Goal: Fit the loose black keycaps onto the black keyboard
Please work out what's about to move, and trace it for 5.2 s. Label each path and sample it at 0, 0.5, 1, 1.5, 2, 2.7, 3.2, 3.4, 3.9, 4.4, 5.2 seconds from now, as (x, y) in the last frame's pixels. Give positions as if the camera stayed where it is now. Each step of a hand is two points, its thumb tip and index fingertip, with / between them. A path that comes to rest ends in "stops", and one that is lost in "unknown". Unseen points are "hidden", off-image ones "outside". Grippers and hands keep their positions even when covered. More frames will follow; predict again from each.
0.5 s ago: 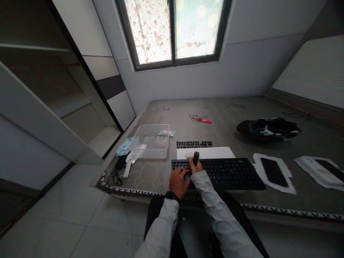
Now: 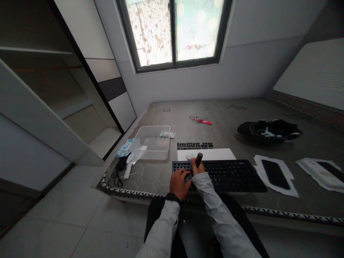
black keycap puller: (198, 161) (197, 162) (198, 172) (198, 173) (199, 172) (197, 174) (196, 175) (195, 175) (197, 176) (202, 170) (200, 171)
black keycap: hidden hidden hidden hidden (185, 174) (184, 175) (184, 176) (184, 176) (184, 174) (185, 172) (181, 158)
left hand: (191, 180)/(191, 173) (191, 180)/(191, 174) (190, 179)/(192, 174) (189, 176)/(190, 174) (188, 175)/(190, 173) (187, 178)/(186, 171) (188, 178)/(188, 170) (189, 179)/(188, 170) (186, 176)/(187, 172) (188, 175)/(187, 170) (184, 159)/(181, 157)
right hand: (191, 159)/(191, 162) (191, 159)/(190, 165) (188, 168)/(189, 175) (188, 169)/(191, 178) (191, 166)/(193, 177) (196, 175)/(194, 173) (195, 177)/(188, 173) (193, 177)/(189, 173) (196, 176)/(191, 174) (202, 171)/(199, 168) (200, 169)/(199, 170)

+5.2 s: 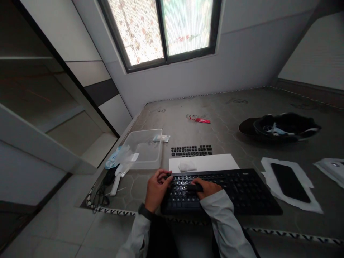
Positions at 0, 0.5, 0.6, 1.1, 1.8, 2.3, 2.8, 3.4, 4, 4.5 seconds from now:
black keycap puller: (194, 188) (193, 189) (194, 189) (194, 190) (194, 189) (194, 189) (196, 189) (204, 201) (195, 202) (190, 192)
black keycap: (167, 176) (180, 149) (181, 150) (183, 155) (182, 156) (177, 156) (177, 156) hidden hidden hidden
left hand: (172, 176)/(169, 173) (180, 150)/(182, 148) (180, 152)/(182, 150) (180, 156)/(181, 154) (180, 157)/(180, 156) (180, 151)/(180, 151) (170, 191)/(171, 186) (169, 215)/(171, 202) (168, 217)/(172, 204) (172, 212)/(172, 198)
right hand: (194, 185)/(193, 186) (193, 181)/(191, 185) (194, 180)/(191, 185) (195, 181)/(191, 186) (194, 181)/(191, 185) (193, 181)/(192, 185) (196, 187)/(194, 186) (200, 200)/(196, 198) (183, 196)/(183, 199) (188, 182)/(189, 186)

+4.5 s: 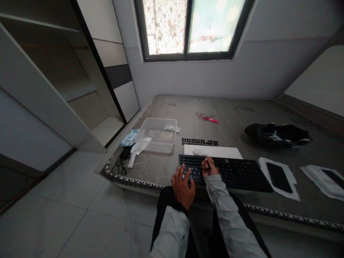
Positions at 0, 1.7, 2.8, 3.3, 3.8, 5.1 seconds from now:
black keycap puller: (209, 165) (200, 156) (205, 164) (205, 168) (203, 171) (195, 176)
left hand: (190, 180)/(191, 169) (192, 176)/(192, 167) (194, 173)/(195, 167) (194, 172)/(195, 167) (189, 169)/(191, 168) (187, 170)/(187, 166)
right hand: (210, 157)/(206, 162) (194, 152)/(193, 158) (197, 158)/(197, 168) (195, 162)/(197, 172) (192, 165)/(193, 175) (191, 169)/(188, 168)

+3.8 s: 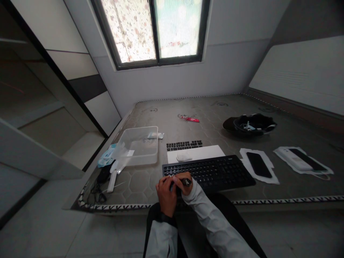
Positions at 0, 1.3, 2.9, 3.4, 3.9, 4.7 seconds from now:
black keycap puller: (185, 182) (180, 188) (175, 188) stops
black keycap: (173, 184) (168, 186) (175, 145) (174, 150) stops
left hand: (173, 181)/(176, 179) (170, 183)/(170, 179) (174, 147)/(175, 146) (172, 151)/(173, 151) stops
right hand: (173, 178)/(176, 189) (175, 182)/(172, 181) (176, 178)/(176, 182) stops

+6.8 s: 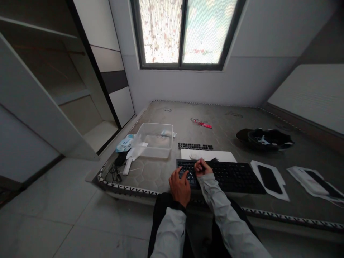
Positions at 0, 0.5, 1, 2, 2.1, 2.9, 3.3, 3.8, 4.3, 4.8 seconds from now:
black keycap puller: (209, 164) (202, 162) (198, 160) (197, 168) (197, 168) (196, 178) (199, 176) (209, 172) (211, 172) (213, 168)
right hand: (200, 159)/(199, 163) (195, 157)/(194, 162) (190, 156)/(190, 162) (190, 163)/(191, 172) (190, 163)/(191, 172) (186, 172)/(185, 181) (189, 171)/(190, 182) (199, 167)/(200, 180) (202, 167)/(202, 180) (206, 166)/(205, 177)

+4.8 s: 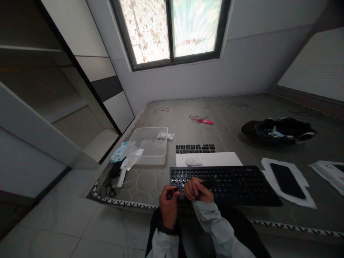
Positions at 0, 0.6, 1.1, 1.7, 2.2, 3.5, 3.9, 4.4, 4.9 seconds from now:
black keycap puller: (206, 183) (188, 193) (184, 193) (186, 191) (184, 193) (183, 193) (183, 193) (186, 190) (204, 182)
black keycap: (170, 193) (167, 196) (165, 190) (180, 147) (182, 149) (179, 154) (179, 153) (179, 153) hidden
left hand: (178, 190)/(176, 190) (172, 190)/(170, 185) (170, 186)/(170, 182) (180, 147)/(179, 146) (183, 150)/(181, 148) (180, 155)/(175, 151) (180, 149)/(176, 147) (169, 169)/(168, 170) (171, 195)/(172, 186)
right hand: (196, 182)/(197, 195) (179, 188)/(176, 189) (180, 187)/(178, 188) (187, 185)/(185, 187) (186, 185)/(185, 187) (185, 186)/(185, 187) (186, 185)/(185, 187) (187, 184)/(185, 185) (193, 177)/(194, 185)

